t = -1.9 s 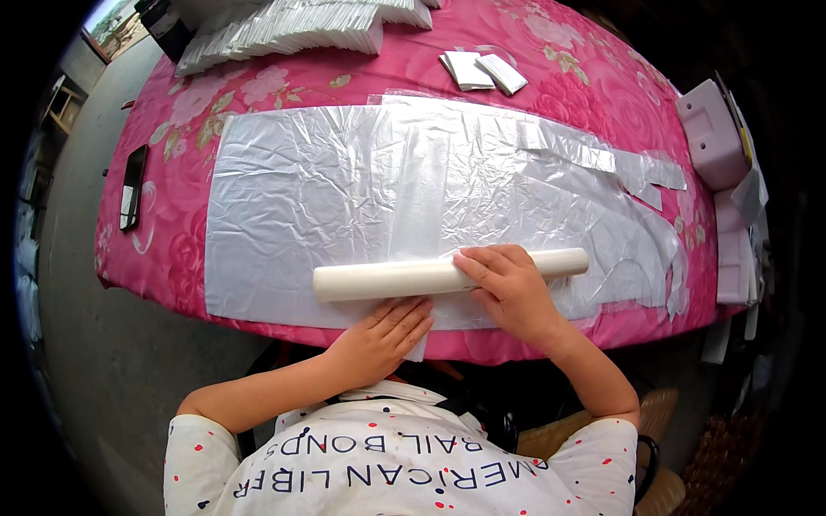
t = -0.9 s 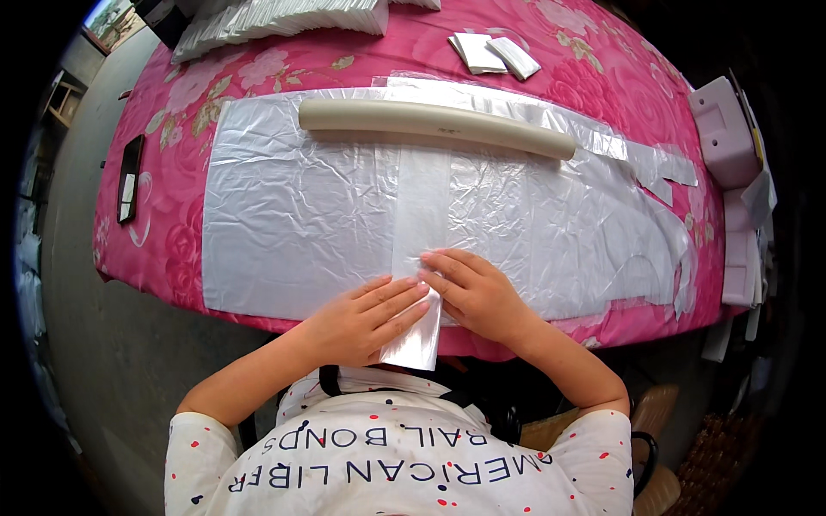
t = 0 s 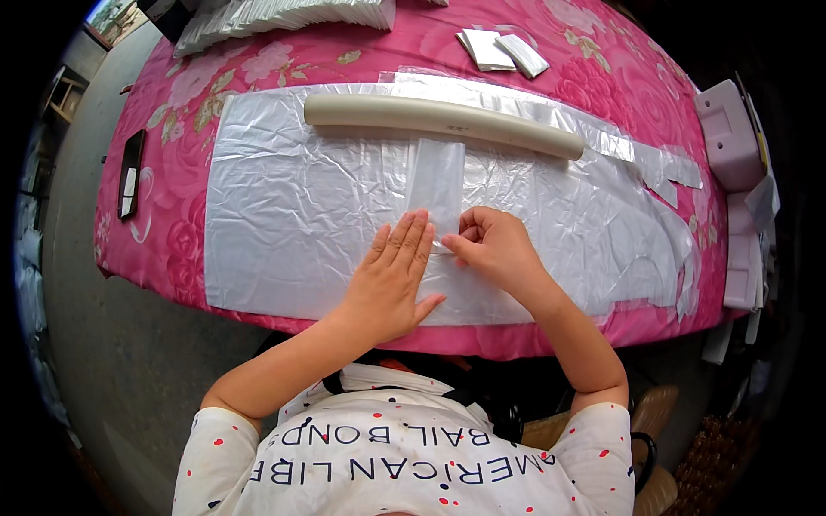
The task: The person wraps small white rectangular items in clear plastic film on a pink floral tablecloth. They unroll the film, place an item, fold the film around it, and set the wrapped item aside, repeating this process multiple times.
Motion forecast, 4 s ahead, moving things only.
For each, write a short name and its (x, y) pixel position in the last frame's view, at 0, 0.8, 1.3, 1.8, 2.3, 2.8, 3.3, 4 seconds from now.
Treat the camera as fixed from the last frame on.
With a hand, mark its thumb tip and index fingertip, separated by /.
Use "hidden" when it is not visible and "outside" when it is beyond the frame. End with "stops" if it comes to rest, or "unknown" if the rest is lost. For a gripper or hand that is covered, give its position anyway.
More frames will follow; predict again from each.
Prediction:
translucent plastic sheet: (435, 200) (433, 194) (431, 270) (422, 223) (427, 221) (428, 225) (434, 224) (426, 216)
left hand: (437, 296)/(429, 227) (409, 258)/(419, 244) (413, 332)/(427, 274) (412, 241)/(386, 196) (449, 267)/(432, 196) (455, 275)/(421, 197) (459, 269)/(426, 189) (400, 308)/(407, 256)
right hand: (450, 238)/(456, 232) (468, 225)/(446, 209) (456, 285)/(443, 271) (446, 225)/(456, 247) (449, 223)/(459, 245) (438, 242)/(453, 240) (450, 246)/(467, 240) (454, 246)/(471, 240)

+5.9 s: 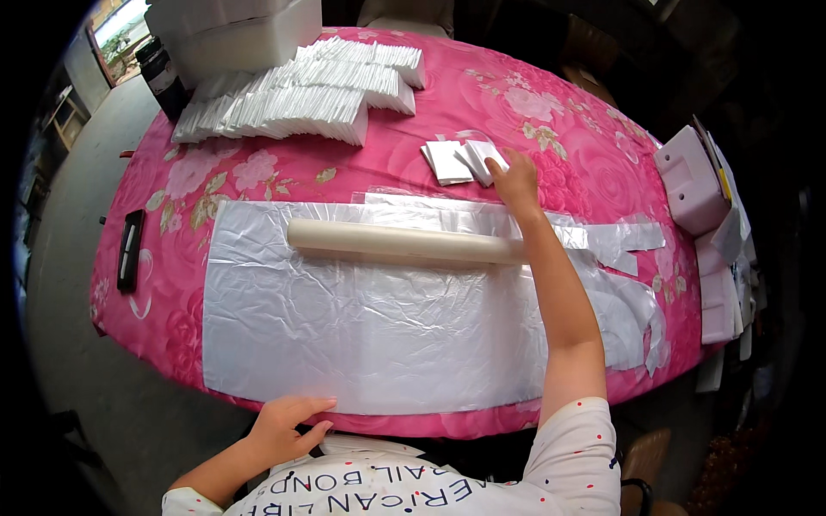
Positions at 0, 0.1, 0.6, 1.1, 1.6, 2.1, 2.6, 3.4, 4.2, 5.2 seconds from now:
white plastic pipe: (416, 243) (416, 243) (429, 320) (463, 335) (470, 345) stops
translucent plastic sheet: (452, 310) (452, 310) (452, 310) (489, 306) (518, 324) (505, 353) (510, 339) (396, 338) (349, 333) (395, 310)
left hand: (329, 427)/(333, 404) (327, 420)/(333, 399) (435, 394)/(439, 335) (463, 409)/(478, 360) (476, 412)/(493, 363) (463, 378)/(466, 368) (453, 367)/(450, 361) (259, 328)/(264, 322) (214, 317)/(212, 311) (441, 371)/(443, 325)
right hand: (483, 162)/(500, 152) (468, 213)/(475, 191) (459, 387)/(459, 348) (616, 325)/(622, 310) (567, 355)/(579, 356) (487, 393)/(513, 364) (632, 315)/(634, 311) (450, 442)/(470, 434) (463, 440)/(473, 431) (459, 369)/(478, 368)

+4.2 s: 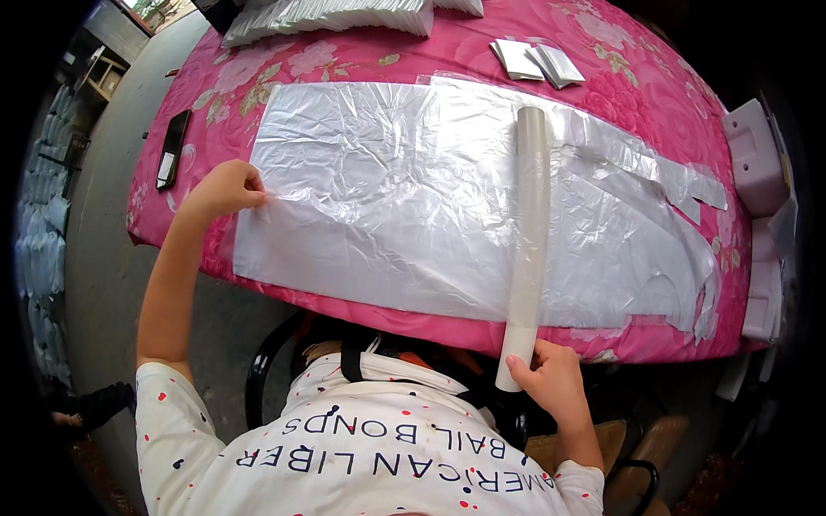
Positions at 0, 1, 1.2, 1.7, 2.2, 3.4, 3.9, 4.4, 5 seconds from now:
translucent plastic sheet: (407, 206) (457, 189) (460, 188) (447, 193) (462, 187) (439, 197) (437, 197) (433, 197) (430, 192)
left hand: (259, 199)/(257, 194) (499, 276)/(507, 224) (502, 274)/(509, 222) (496, 278)/(503, 225) (497, 276)/(504, 224) (381, 227)/(343, 167) (385, 231)/(344, 172) (383, 229)/(342, 174) (316, 202)/(293, 158)
right hand: (510, 360)/(520, 354) (521, 272)/(538, 279) (530, 189)/(536, 209) (659, 145)/(651, 137) (689, 71)/(660, 40) (554, 148)/(577, 108) (610, 146)/(625, 119) (697, 191)/(717, 201) (524, 288)/(527, 239)

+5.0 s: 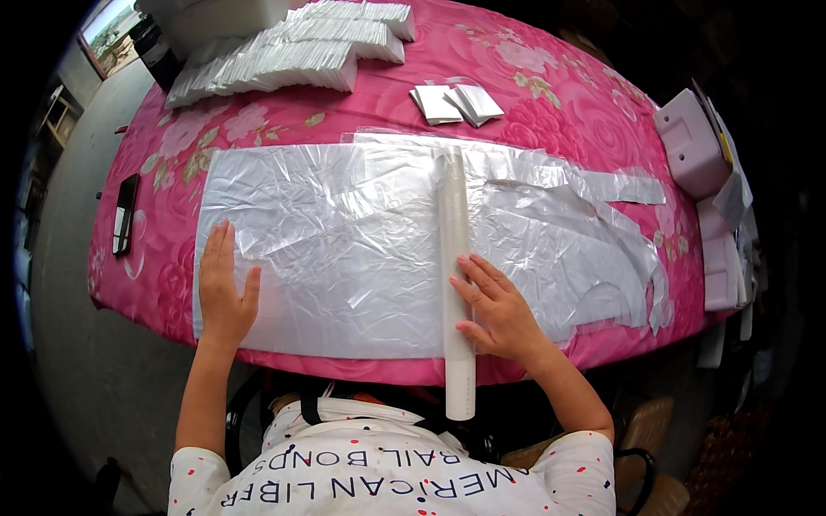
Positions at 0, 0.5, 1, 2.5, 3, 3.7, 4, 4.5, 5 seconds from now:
white plastic pipe: (457, 280) (455, 277) (429, 284) (208, 275) (260, 235) (277, 259) (268, 261) (308, 259) (330, 242)
translucent plastic sheet: (355, 250) (348, 243) (339, 260) (213, 253) (265, 218) (290, 240) (295, 239) (322, 239) (337, 219)
left hand: (255, 268)/(230, 228) (405, 162)/(432, 181) (327, 189)/(356, 196) (226, 430)/(272, 384) (298, 369)/(289, 343) (288, 416)/(320, 392) (292, 389)/(311, 369) (276, 437)/(331, 420) (278, 345)/(342, 356)
right hand: (458, 324)/(454, 279) (455, 325)/(451, 280) (402, 334)/(392, 282) (197, 231)/(195, 206) (243, 304)/(253, 259) (299, 370)/(283, 321) (315, 360)/(304, 290) (321, 394)/(304, 367) (305, 376)/(313, 352)

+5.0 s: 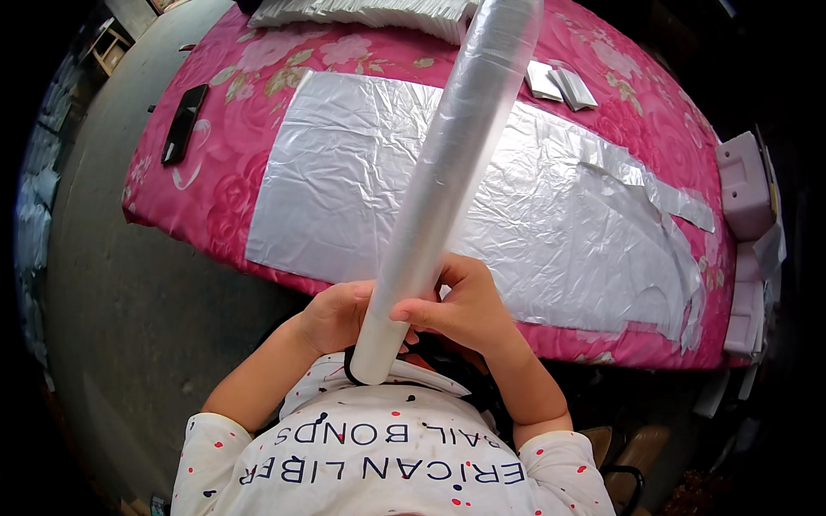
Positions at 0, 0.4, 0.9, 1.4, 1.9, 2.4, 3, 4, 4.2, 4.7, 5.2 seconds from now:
white plastic pipe: (449, 174) (411, 225) (400, 266) (389, 287) (382, 335) (469, 228) (463, 237) (477, 219) (496, 137) stops
translucent plastic sheet: (458, 155) (429, 201) (419, 242) (443, 234) (512, 205) (480, 185) (463, 193) (464, 201) (466, 218) (461, 250) (463, 258)
left hand: (362, 275)/(420, 301) (368, 303)/(369, 312) (352, 343)/(352, 340) (336, 356)/(340, 346) (272, 360)/(287, 335) (431, 301)/(458, 248) (433, 353)/(448, 282) (435, 334)/(464, 303) (442, 332)/(467, 304) (419, 331)/(445, 318) (440, 290)/(455, 237)
right hand: (390, 313)/(397, 290) (409, 315)/(411, 288) (496, 163)/(490, 165) (528, 156)/(527, 166) (593, 146)/(590, 155) (521, 121)/(520, 128) (490, 190)/(490, 155) (498, 238)/(487, 204) (505, 152)/(498, 122) (476, 295)/(449, 266) (481, 267)/(475, 250)

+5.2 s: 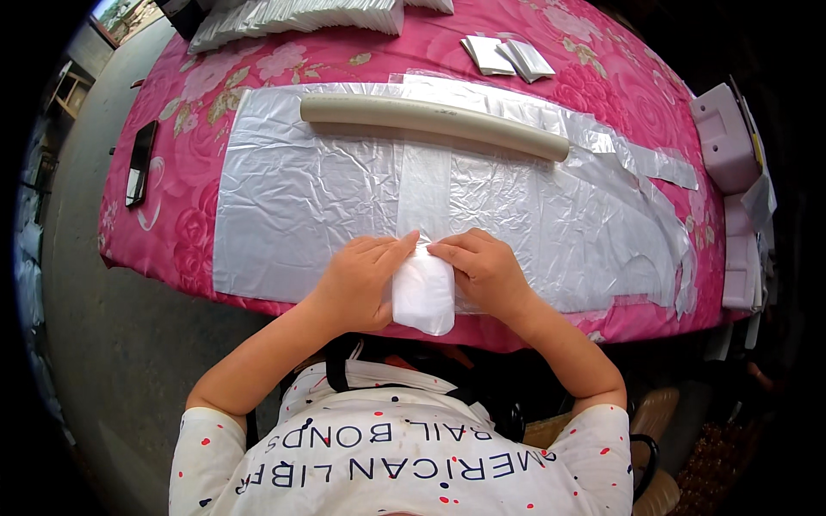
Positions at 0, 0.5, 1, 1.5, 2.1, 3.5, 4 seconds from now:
translucent plastic sheet: (425, 258) (429, 193) (427, 189) (429, 251) (424, 213) (434, 212) (402, 218)
left hand: (406, 294)/(413, 238) (433, 285)/(423, 219) (409, 252)/(416, 226) (407, 295)/(414, 277) (407, 220)/(385, 176) (461, 268)/(431, 180) (341, 349)/(352, 336)
right hand: (445, 264)/(436, 248) (437, 215)/(448, 232) (442, 239)/(433, 195) (453, 261)/(432, 248) (441, 214)/(450, 236) (467, 239)/(478, 233) (358, 249)/(371, 195)

